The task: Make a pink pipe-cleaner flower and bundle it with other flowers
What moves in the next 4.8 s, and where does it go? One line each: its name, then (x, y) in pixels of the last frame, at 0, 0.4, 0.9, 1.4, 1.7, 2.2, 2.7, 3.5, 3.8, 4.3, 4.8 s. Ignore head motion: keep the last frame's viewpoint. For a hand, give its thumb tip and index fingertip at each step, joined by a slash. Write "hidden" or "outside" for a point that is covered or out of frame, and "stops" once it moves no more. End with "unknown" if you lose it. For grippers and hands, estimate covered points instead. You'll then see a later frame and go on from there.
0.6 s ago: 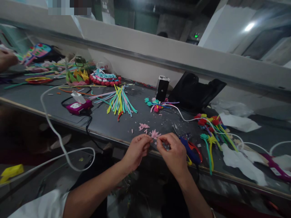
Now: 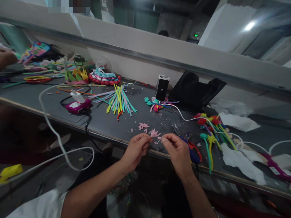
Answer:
pink pipe-cleaner flower: (154, 134) (155, 136) (155, 137) (156, 138) (157, 138) (159, 137) (167, 137) (164, 137) (154, 131) (152, 132) (155, 133)
blue hot glue gun: (192, 152) (192, 152) (192, 152) (192, 152) (192, 152) (192, 152) (192, 152) hidden hidden (183, 145) (186, 144)
left hand: (152, 137)/(151, 142) (152, 139)/(151, 143) (153, 140)/(152, 145) (154, 141)/(153, 146) (155, 142)/(153, 146) (156, 141)/(155, 146) (165, 141)/(165, 145) (161, 139)/(160, 144) (153, 134)/(153, 139) (150, 135)/(148, 140) (153, 136)/(149, 140)
right hand: (164, 139)/(162, 141) (162, 140)/(160, 143) (162, 141)/(160, 144) (164, 141)/(162, 145) (164, 142)/(163, 146) (166, 141)/(164, 143) (179, 144)/(176, 143) (180, 143)/(177, 142) (178, 141)/(176, 139) (183, 149)/(186, 141) (186, 148)/(191, 143)

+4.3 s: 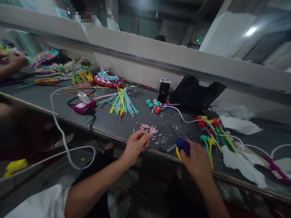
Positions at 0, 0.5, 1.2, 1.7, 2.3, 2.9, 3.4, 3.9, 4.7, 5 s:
pink pipe-cleaner flower: (153, 131) (156, 132) (155, 133) (157, 134) (157, 134) (157, 134) (154, 131) (146, 127) (142, 125) (142, 125)
blue hot glue gun: (183, 146) (186, 145) (179, 156) (178, 156) (177, 156) (177, 155) (181, 149) (188, 143) (190, 148) (190, 148)
left hand: (152, 134)/(150, 139) (154, 136)/(151, 139) (153, 135)/(152, 139) (154, 137)/(152, 141) (154, 136)/(153, 141) (155, 136)/(153, 141) (151, 134)/(150, 139) (146, 130)/(144, 134) (141, 128)/(139, 131) (141, 128)/(140, 133)
right hand: (183, 149)/(186, 142) (186, 148)/(191, 144) (173, 162)/(169, 159) (171, 161)/(167, 160) (170, 162)/(168, 160) (170, 161)/(169, 159) (177, 152)/(182, 153) (186, 145)/(193, 141) (151, 126)/(149, 127) (152, 127)/(150, 128)

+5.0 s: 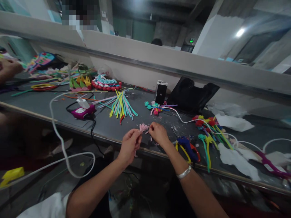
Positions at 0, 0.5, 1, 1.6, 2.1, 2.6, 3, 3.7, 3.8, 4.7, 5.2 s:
pink pipe-cleaner flower: (143, 128) (147, 129) (159, 135) (163, 139) stops
small pink pipe-cleaner petal: (149, 127) (154, 132) (159, 136) (166, 142) (165, 141) hidden hidden hidden hidden hidden hidden
left hand: (142, 131)/(141, 135) (148, 132)/(146, 137) (158, 139)/(155, 142) (161, 141)/(158, 145) (161, 142)/(158, 146) (161, 142)/(159, 146) (162, 143)/(159, 146) (161, 142)/(159, 145) (161, 141)/(158, 145) (162, 143)/(161, 146) (162, 144)/(160, 146)
right hand: (152, 129)/(150, 129) (156, 135)/(155, 135) (158, 146)/(158, 147) (169, 143)/(168, 144) (167, 144)/(166, 143) (168, 143)/(166, 143) (167, 143)/(166, 144) (169, 143)/(168, 142) (169, 144)/(169, 141) (169, 144)/(166, 144) (168, 144)/(166, 144)

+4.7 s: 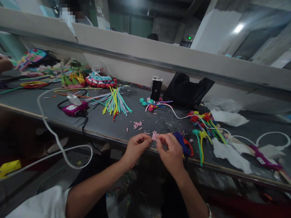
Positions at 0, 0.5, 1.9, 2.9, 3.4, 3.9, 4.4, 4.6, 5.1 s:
pink pipe-cleaner flower: (155, 136) (155, 136) (138, 126) (139, 125) (141, 125) stops
blue hot glue gun: (183, 144) (183, 144) (176, 138) (191, 131) (165, 138) (160, 140) stops
left hand: (152, 139)/(152, 142) (152, 139)/(152, 142) (137, 130)/(139, 134) (137, 128)/(139, 132) (139, 127)/(141, 132) stops
right hand: (160, 140)/(157, 140) (159, 139)/(157, 140) (172, 136)/(178, 131) (186, 135)/(193, 129) (157, 139)/(163, 130) (151, 141)/(157, 133) (151, 141)/(156, 138) stops

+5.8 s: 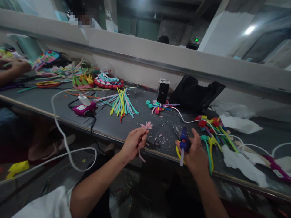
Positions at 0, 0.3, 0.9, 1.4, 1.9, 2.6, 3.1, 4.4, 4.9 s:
pink pipe-cleaner flower: (148, 127) (146, 126) (142, 124) (144, 125) (145, 125) (145, 125) (142, 123) (150, 128) (155, 131)
blue hot glue gun: (184, 140) (184, 143) (186, 149) stops
left hand: (147, 129)/(148, 133) (145, 128)/(146, 132) (141, 127)/(141, 130) (143, 128)/(144, 131) (144, 128)/(145, 131) (144, 128)/(145, 131) (141, 126)/(141, 129) (150, 131)/(149, 135) (153, 133)/(152, 138)
right hand: (178, 142)/(192, 129) (181, 145)/(194, 132) (156, 132)/(152, 129) (154, 128)/(153, 130) (159, 133)/(159, 128) (160, 134)/(158, 131) (157, 126)/(156, 128) (162, 133)/(157, 131) (160, 133)/(160, 130)

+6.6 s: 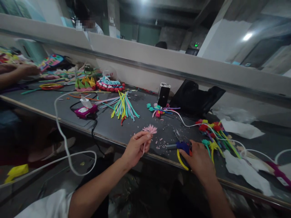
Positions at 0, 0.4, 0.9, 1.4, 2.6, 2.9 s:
pink pipe-cleaner flower: (151, 130) (158, 132) (147, 124) (147, 127) (152, 130) (152, 131)
blue hot glue gun: (184, 148) (187, 154) (187, 154) (184, 149) (177, 151) (176, 152)
left hand: (151, 136)/(151, 137) (157, 137)/(156, 139) (147, 129)/(146, 130) (147, 133)/(146, 134) (152, 137)/(149, 138) (151, 138)/(149, 138)
right hand: (182, 149)/(190, 141) (161, 150)/(161, 134) (166, 135)/(162, 134) (181, 144)/(187, 138) (167, 154)/(172, 144) (167, 153)/(172, 146)

